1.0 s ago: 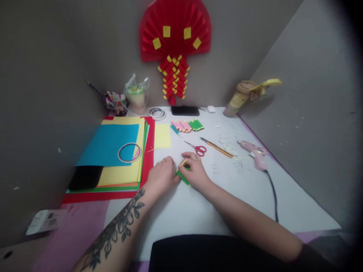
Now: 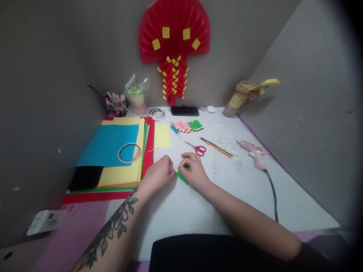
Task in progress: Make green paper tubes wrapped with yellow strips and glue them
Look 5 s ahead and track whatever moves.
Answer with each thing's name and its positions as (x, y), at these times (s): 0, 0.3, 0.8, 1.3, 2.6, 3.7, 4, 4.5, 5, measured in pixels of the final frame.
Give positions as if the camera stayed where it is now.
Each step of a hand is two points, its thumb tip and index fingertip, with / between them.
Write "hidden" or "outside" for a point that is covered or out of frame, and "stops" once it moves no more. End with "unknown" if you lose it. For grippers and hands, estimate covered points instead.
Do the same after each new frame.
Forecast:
green paper sheet: (183, 175) (182, 175) (183, 176) (185, 176) (186, 174) (186, 168) (184, 165) (186, 172) (181, 166)
yellow paper strip: (181, 164) (182, 164) (181, 164) (181, 167) (181, 166) (182, 160) (182, 157) (182, 163) (181, 156)
left hand: (171, 170)/(170, 166) (170, 170)/(170, 166) (173, 170)/(170, 165) (172, 171)/(170, 165) (171, 171)/(171, 166) (175, 166)/(174, 164) (175, 160)/(175, 164) (175, 163)/(176, 167) (170, 157)/(170, 162)
right hand: (181, 166)/(180, 168) (181, 166)/(180, 168) (181, 166)/(180, 169) (184, 162)/(182, 164) (189, 159)/(189, 160) (189, 158)/(192, 161) (188, 159)/(190, 160) (185, 163)/(186, 166) (190, 157)/(192, 159)

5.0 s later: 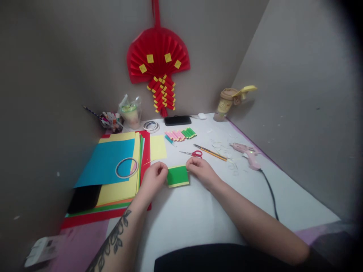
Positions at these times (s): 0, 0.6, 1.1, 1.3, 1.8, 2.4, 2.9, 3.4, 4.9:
green paper sheet: (178, 176) (172, 168) (160, 165) (157, 164) (167, 164) (173, 159) (181, 151) (174, 159) (172, 158)
small blue tube: (170, 140) (170, 140) (170, 140) (166, 142) (176, 171) (177, 168) (180, 161) (176, 168) (176, 167)
left hand: (166, 168)/(167, 173) (173, 165)/(177, 165) (164, 168)/(160, 160) (162, 169)/(158, 159) (173, 170)/(170, 159) (175, 167)/(172, 162) (165, 162)/(160, 159) (175, 170)/(174, 163) (173, 166)/(174, 168)
right hand: (186, 166)/(188, 168) (182, 178)/(178, 177) (176, 147)/(175, 143) (171, 144)/(172, 144) (182, 168)/(179, 170) (184, 166)/(183, 166) (189, 159)/(190, 158) (186, 164)/(185, 164) (184, 167)/(182, 163)

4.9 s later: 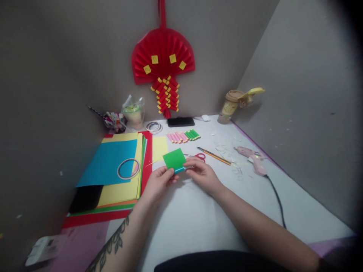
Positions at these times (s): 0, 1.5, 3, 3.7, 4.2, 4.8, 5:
green paper sheet: (175, 160) (178, 163) (180, 170) (178, 170) (181, 190) (182, 192) (179, 180)
small blue tube: (179, 170) (178, 170) (176, 172) (167, 164) (184, 176) (195, 157) (171, 155)
left hand: (176, 169)/(176, 171) (177, 171)/(169, 164) (176, 171)/(174, 169) (173, 167)/(173, 166) (185, 179)/(184, 187) (186, 182)/(187, 185) (176, 170)/(177, 168)
right hand: (187, 171)/(184, 167) (186, 167)/(189, 164) (185, 172)/(186, 170) (178, 177)/(183, 177) (185, 174)/(182, 173) (200, 154)/(200, 154) (188, 167)/(187, 159)

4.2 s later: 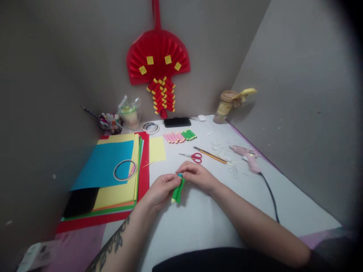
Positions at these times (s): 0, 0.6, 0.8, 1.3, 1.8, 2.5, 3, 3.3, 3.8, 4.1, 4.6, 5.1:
green paper sheet: (178, 190) (179, 192) (175, 180) (174, 166) (174, 161) (181, 165) (175, 161) (174, 160) (173, 162) (173, 163) (174, 165) (175, 167)
small blue tube: (180, 176) (192, 156) (167, 156) (152, 134) stops
left hand: (182, 178)/(181, 186) (183, 182)/(184, 184) (173, 170)/(173, 168) (167, 167)/(166, 165) (167, 167)/(160, 158) (176, 175)/(177, 176) (172, 171)/(172, 171) (171, 169)/(171, 170) (176, 172)/(174, 173) (175, 171)/(168, 172) (176, 172)/(175, 167) (175, 172)/(175, 168)
right hand: (181, 174)/(178, 173) (196, 153)/(196, 154) (185, 166)/(184, 159) (180, 170)/(179, 166) (182, 168)/(184, 168) (187, 162)/(192, 167) (187, 165)/(187, 160) (184, 168)/(185, 168) (180, 170)/(182, 171) (179, 168)/(186, 168) (179, 170)/(180, 165) (179, 171)/(181, 170)

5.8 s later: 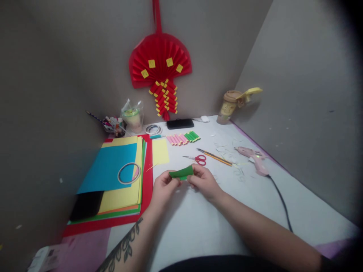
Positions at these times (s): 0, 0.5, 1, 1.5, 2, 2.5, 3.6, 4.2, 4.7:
left hand: (179, 179)/(179, 178) (175, 175)/(173, 170) (178, 174)/(177, 171) (181, 177)/(180, 175) (181, 178)/(179, 174) (181, 178)/(181, 174) (179, 175)/(176, 168) (179, 175)/(177, 175) (180, 177)/(178, 173)
right hand: (188, 178)/(187, 177) (186, 175)/(185, 171) (186, 170)/(187, 173) (184, 173)/(184, 173) (184, 173)/(182, 173) (185, 171)/(184, 173) (187, 168)/(187, 168) (188, 167)/(188, 167) (188, 167)/(189, 165)

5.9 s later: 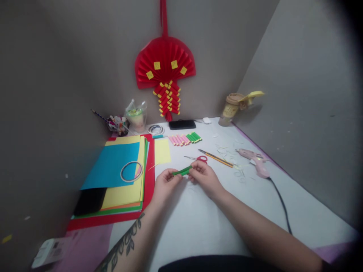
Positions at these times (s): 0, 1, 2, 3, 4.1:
right hand: (188, 170)/(192, 170) (188, 170)/(188, 167) (184, 182)/(182, 161) (186, 172)/(187, 171) (183, 182)/(184, 174)

